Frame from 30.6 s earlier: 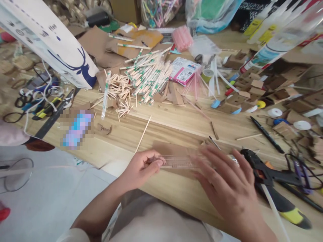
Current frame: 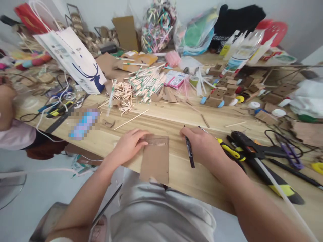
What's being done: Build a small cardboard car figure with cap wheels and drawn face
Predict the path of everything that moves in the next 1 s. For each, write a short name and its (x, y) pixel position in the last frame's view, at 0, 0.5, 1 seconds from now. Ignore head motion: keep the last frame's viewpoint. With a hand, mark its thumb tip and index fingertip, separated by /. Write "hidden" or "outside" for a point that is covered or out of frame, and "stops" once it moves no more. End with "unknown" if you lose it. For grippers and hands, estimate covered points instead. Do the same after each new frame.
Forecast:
clear plastic ruler: (141, 142) (137, 121) (149, 157)
black marker pen: (189, 147) (186, 146) (194, 186)
left hand: (143, 139)/(149, 134) (137, 121)/(141, 114) (150, 142)/(150, 133)
right hand: (187, 137)/(181, 140) (176, 137)/(174, 139) (180, 165)/(175, 167)

